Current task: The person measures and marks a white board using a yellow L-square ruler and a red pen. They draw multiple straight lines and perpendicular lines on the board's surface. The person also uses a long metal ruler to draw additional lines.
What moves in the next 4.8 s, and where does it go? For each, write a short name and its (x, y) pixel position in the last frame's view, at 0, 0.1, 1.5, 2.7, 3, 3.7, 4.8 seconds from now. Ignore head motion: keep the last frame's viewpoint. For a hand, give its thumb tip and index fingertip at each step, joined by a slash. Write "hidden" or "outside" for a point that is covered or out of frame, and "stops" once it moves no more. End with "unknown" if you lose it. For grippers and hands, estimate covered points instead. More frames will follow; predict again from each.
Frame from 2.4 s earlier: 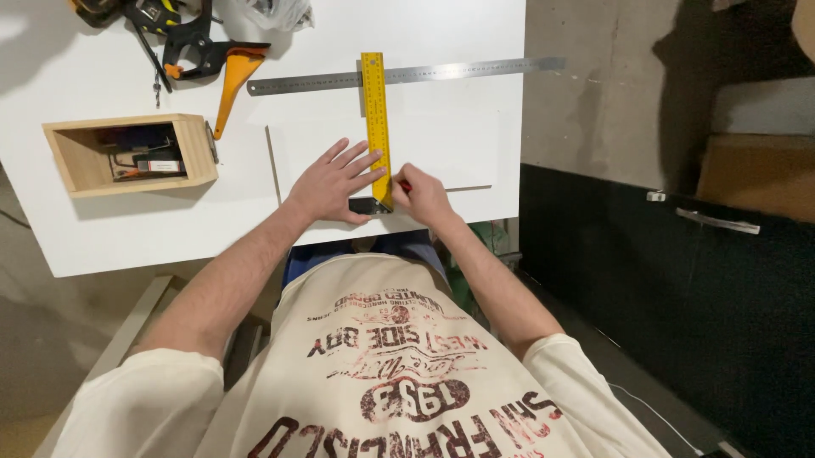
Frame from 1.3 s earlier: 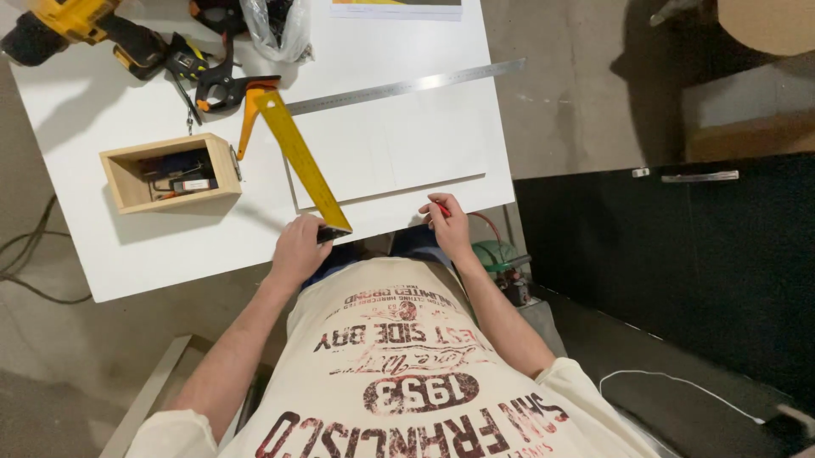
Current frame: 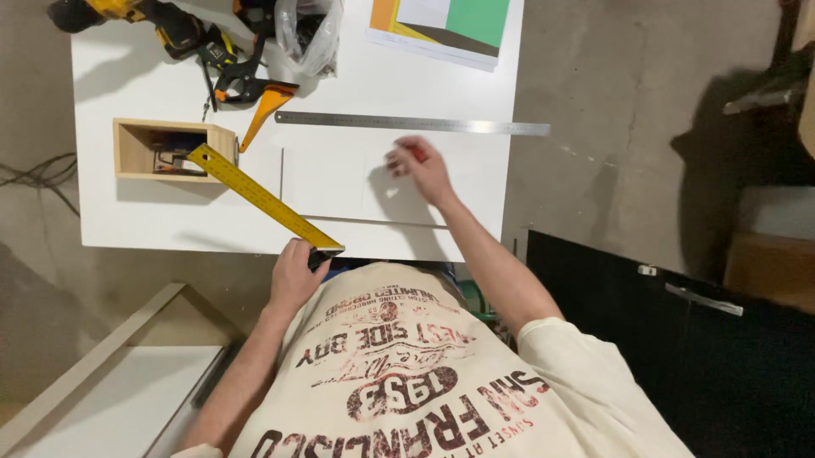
yellow L-square ruler: (271, 205) (272, 191) (485, 23) (486, 69) stops
red pencil: (413, 150) (399, 152) hidden hidden (462, 158) (502, 155) (439, 170)
long metal ruler: (413, 123) (413, 123) (413, 129) (574, 105) (428, 67) (499, 182) (469, 154)
left hand: (327, 262)/(314, 253) (319, 255)/(307, 245) (365, 132)/(366, 123) (436, 172)/(438, 164) (424, 265)/(430, 253) (381, 200)/(382, 182) (383, 183)/(387, 160)
right hand: (398, 150)/(397, 139) (384, 163)/(386, 146) (480, 60)/(491, 53) (550, 115)/(548, 93) (448, 172)/(440, 171) (480, 182)/(499, 173) (419, 163)/(426, 171)

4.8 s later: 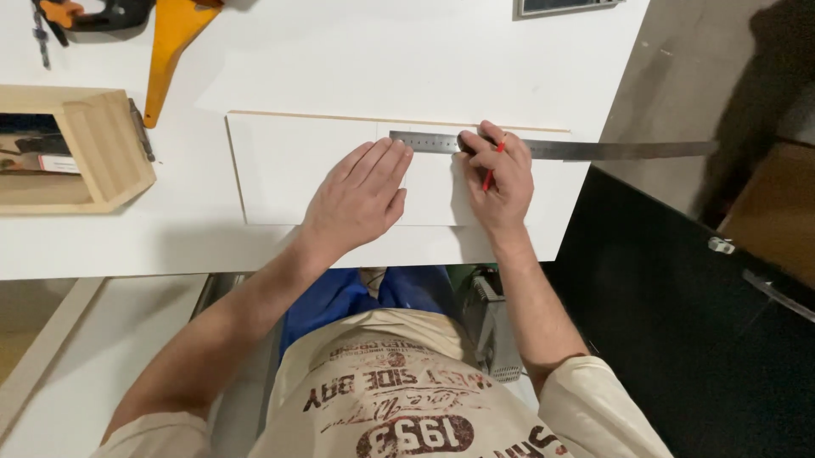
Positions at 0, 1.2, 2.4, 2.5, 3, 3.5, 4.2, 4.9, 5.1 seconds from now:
red pencil: (493, 168) (495, 162) (497, 161) (498, 161) (496, 162) (524, 146) (463, 134) stops
long metal ruler: (550, 150) (565, 145) (566, 144) (565, 144) (568, 146) (570, 143) (563, 142) stops
left hand: (403, 188)/(410, 153) (406, 190)/(410, 145) (410, 194)/(420, 149) (416, 195)/(425, 149) (434, 195)/(437, 145) (432, 190)/(435, 143) (437, 187)/(432, 144) stops
right hand: (460, 151)/(471, 166) (453, 148)/(468, 159) (453, 147)/(471, 159) (452, 147)/(471, 159) (452, 147)/(471, 159) (511, 137)/(507, 127) (446, 129)/(446, 125) stops

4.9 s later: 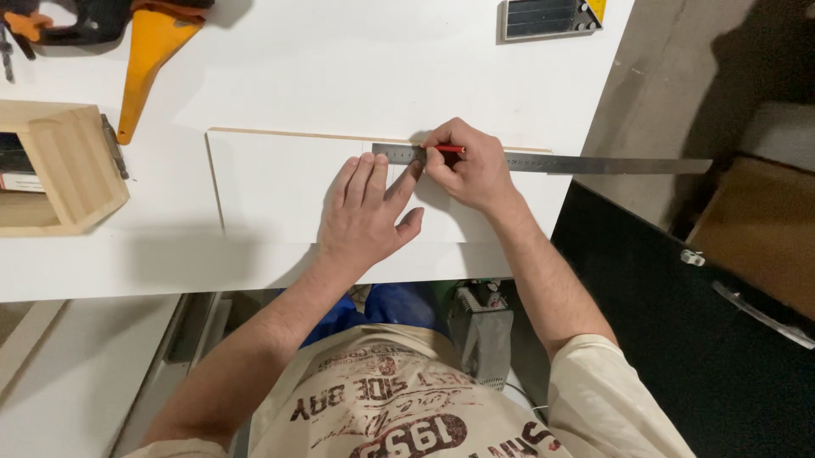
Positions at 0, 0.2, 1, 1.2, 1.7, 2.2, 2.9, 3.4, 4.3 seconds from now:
red pencil: (447, 150) (447, 150) (436, 148) (409, 148) (402, 143) (376, 128) (429, 99) (452, 144) (449, 144)
left hand: (421, 205)/(414, 166) (421, 205)/(413, 168) (420, 207)/(405, 177) (421, 202)/(401, 177) (416, 200)/(400, 177) (410, 201)/(392, 195) (414, 205)/(400, 182) (414, 198)/(416, 162) (415, 200)/(415, 163)
right hand: (431, 146)/(429, 145) (429, 147)/(429, 144) (416, 148)/(413, 142) (387, 149)/(389, 144) (382, 143)/(384, 138) (366, 143)/(375, 131) (405, 111)/(406, 106) (434, 144)/(432, 141) (430, 143)/(431, 139)

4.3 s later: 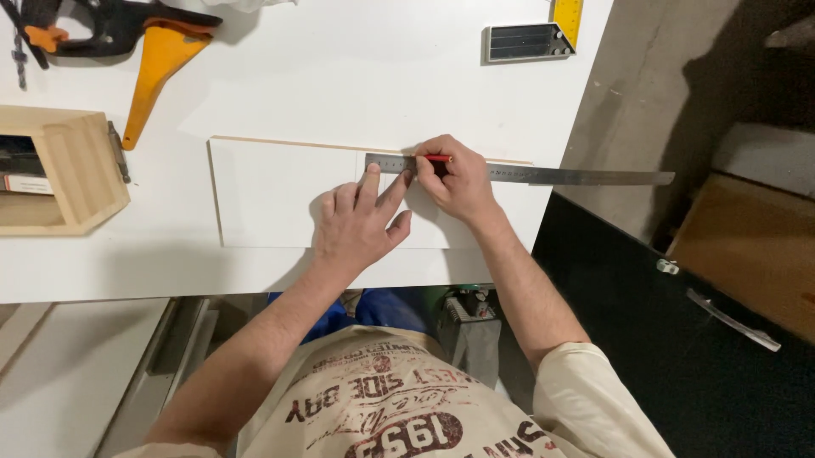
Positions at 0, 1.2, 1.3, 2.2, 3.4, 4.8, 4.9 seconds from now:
yellow L-square ruler: (568, 15) (568, 15) (568, 15) (392, 206) (345, 205) stops
red pencil: (436, 158) (601, 93) (601, 78) hidden (430, 209) (397, 198) (387, 189)
long metal ruler: (520, 174) (484, 102) (482, 104) (486, 116) stops
left hand: (404, 210)/(404, 175) (336, 235)/(324, 215) (338, 248)/(328, 229) (344, 289)/(352, 266) (318, 284)/(351, 225) stops
right hand: (418, 157)/(419, 153) (537, 131)/(577, 114) (549, 108)/(575, 98) (375, 278)/(362, 274) (425, 199)/(411, 199) (385, 192)/(385, 185) (375, 185)/(376, 176)

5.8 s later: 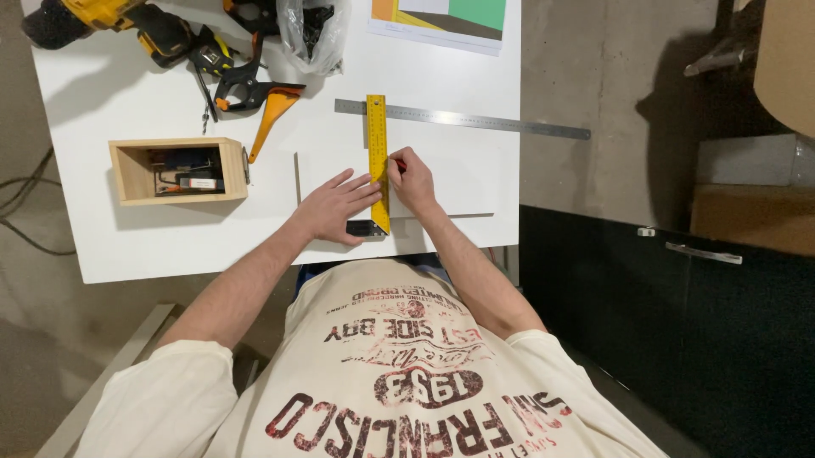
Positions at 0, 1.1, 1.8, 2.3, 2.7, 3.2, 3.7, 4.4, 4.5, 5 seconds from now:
yellow L-square ruler: (378, 168) (380, 168) (403, 168) (407, 167) (406, 168) (405, 168) (407, 168) (406, 169) (405, 169) (376, 181)
red pencil: (400, 165) (400, 217) (442, 190) (440, 191) (435, 177) (428, 159) (427, 207) (456, 220) (456, 225) (464, 225)
left hand: (363, 242)/(382, 194) (366, 240)/(384, 194) (389, 239)/(411, 193) (393, 238)/(413, 193) (394, 238)/(414, 193) (392, 239)/(412, 194) (393, 239)/(413, 194) (392, 242)/(413, 200) (393, 239)/(404, 213) (364, 268)/(364, 234)
right hand: (390, 160)/(392, 157) (393, 218)/(396, 213) (431, 188)/(429, 186) (431, 188)/(428, 186) (426, 173)/(427, 170) (417, 155)/(419, 150) (420, 207)/(421, 204) (448, 214)/(445, 211) (451, 221)/(444, 217) (451, 224)/(444, 220)

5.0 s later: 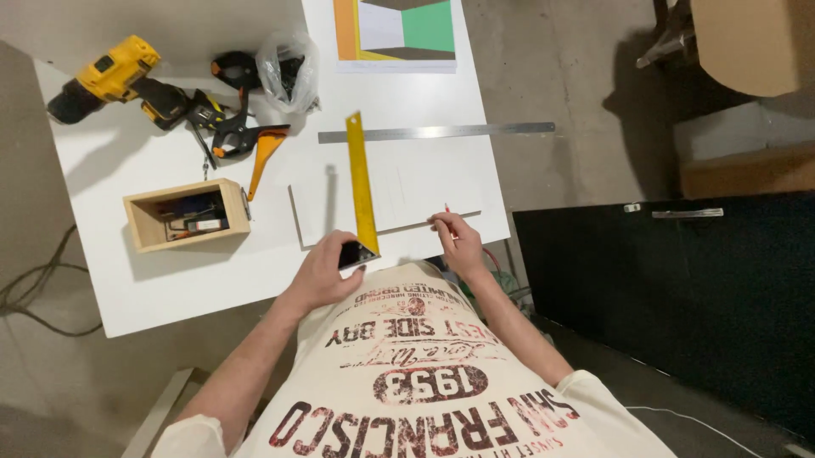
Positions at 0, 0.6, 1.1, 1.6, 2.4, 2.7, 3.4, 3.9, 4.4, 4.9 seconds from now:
yellow L-square ruler: (362, 191) (398, 207) (403, 195) (405, 178) (419, 168) (424, 184) (429, 183) (429, 182) stops
red pencil: (450, 219) (436, 229) (457, 183) (459, 174) (366, 215) (374, 219) (385, 224) (385, 222) (413, 191) (419, 178)
white board: (386, 200) (386, 200) (386, 200) (387, 195) (390, 193) (395, 198) (407, 195) stops
left hand: (363, 273)/(359, 241) (368, 193)/(360, 179) (364, 178)/(351, 155) (366, 159)/(357, 133) (388, 144)/(390, 119) (395, 152)/(398, 133) (400, 161)/(403, 138) stops
right hand: (437, 221)/(431, 218) (419, 233)/(420, 227) (447, 187)/(443, 185) (449, 175)/(448, 175) (338, 221)/(353, 209) (352, 223)/(362, 215) (362, 227)/(370, 220) (362, 224)/(371, 216) (407, 183)/(412, 179) (416, 173)/(418, 167)

